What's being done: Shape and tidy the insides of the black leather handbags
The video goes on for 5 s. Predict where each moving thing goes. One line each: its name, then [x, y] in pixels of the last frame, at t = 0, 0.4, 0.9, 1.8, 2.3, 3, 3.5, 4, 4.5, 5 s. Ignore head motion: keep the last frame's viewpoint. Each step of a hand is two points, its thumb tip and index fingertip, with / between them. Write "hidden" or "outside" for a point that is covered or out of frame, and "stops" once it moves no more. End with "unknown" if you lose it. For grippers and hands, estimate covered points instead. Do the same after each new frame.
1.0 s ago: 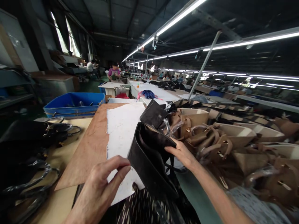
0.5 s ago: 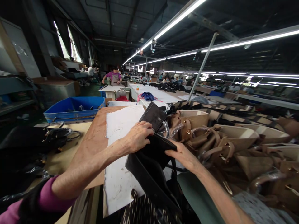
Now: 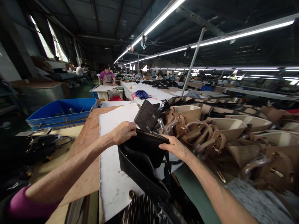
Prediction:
black leather handbag: [145, 165] [143, 165] [142, 164] [142, 165] [140, 168] [140, 166] [141, 166] [143, 169] [149, 170] [140, 166]
left hand: [136, 133]/[132, 136] [136, 131]/[135, 134] [134, 131]/[132, 134] [132, 131]/[133, 134] [132, 131]/[131, 134] [130, 130]/[129, 132] [131, 130]/[130, 133] [135, 133]/[135, 136] [124, 130]/[126, 129] [117, 172]/[119, 153]
right hand: [160, 146]/[155, 141] [158, 142]/[158, 137] [159, 139]/[157, 139] [156, 136]/[154, 138] [144, 132]/[145, 137] [138, 129]/[139, 133] [160, 140]/[163, 147] [147, 142]/[150, 138] [152, 133]/[152, 134] [157, 134]/[159, 137]

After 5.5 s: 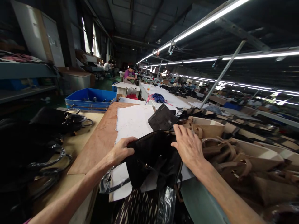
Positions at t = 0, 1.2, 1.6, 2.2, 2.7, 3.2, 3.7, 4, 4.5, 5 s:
black leather handbag: [154, 162] [151, 168] [151, 166] [153, 165] [156, 168] [157, 170] [158, 171] [157, 169] stops
left hand: [132, 153]/[142, 145] [141, 148]/[143, 144] [140, 144]/[142, 144] [142, 143]/[147, 141] [157, 138]/[156, 142] [158, 139]/[159, 141] [161, 145]/[160, 139] [162, 146]/[159, 139] [157, 140]/[158, 141] [163, 139]/[165, 139]
right hand: [174, 141]/[174, 129] [156, 141]/[161, 144] [158, 139]/[161, 142] [158, 137]/[162, 139] [171, 146]/[171, 143] [171, 140]/[174, 143] [173, 140]/[173, 145] [173, 140]/[171, 143] [170, 137]/[173, 143] [178, 154]/[184, 136]

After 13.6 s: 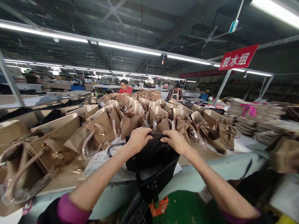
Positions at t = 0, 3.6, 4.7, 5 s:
black leather handbag: [152, 162] [154, 151] [145, 155] [145, 156]
left hand: [151, 137]/[152, 133] [134, 127]/[139, 125] [147, 135]/[153, 134] [148, 135]/[151, 137]
right hand: [163, 140]/[163, 140] [155, 171]/[153, 177] [167, 146]/[167, 145] [167, 146]/[167, 145]

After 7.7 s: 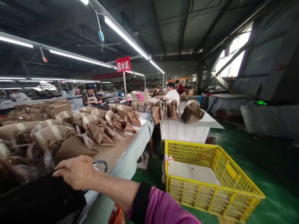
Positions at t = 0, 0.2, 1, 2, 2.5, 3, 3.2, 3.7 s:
black leather handbag: [40, 202] [37, 206] outside outside outside outside outside outside
right hand: [54, 175]/[54, 173] [53, 175]/[53, 172] [51, 175]/[50, 178] outside/[13, 198] outside/[10, 200] outside/[16, 199] outside/[18, 199] outside/[16, 199]

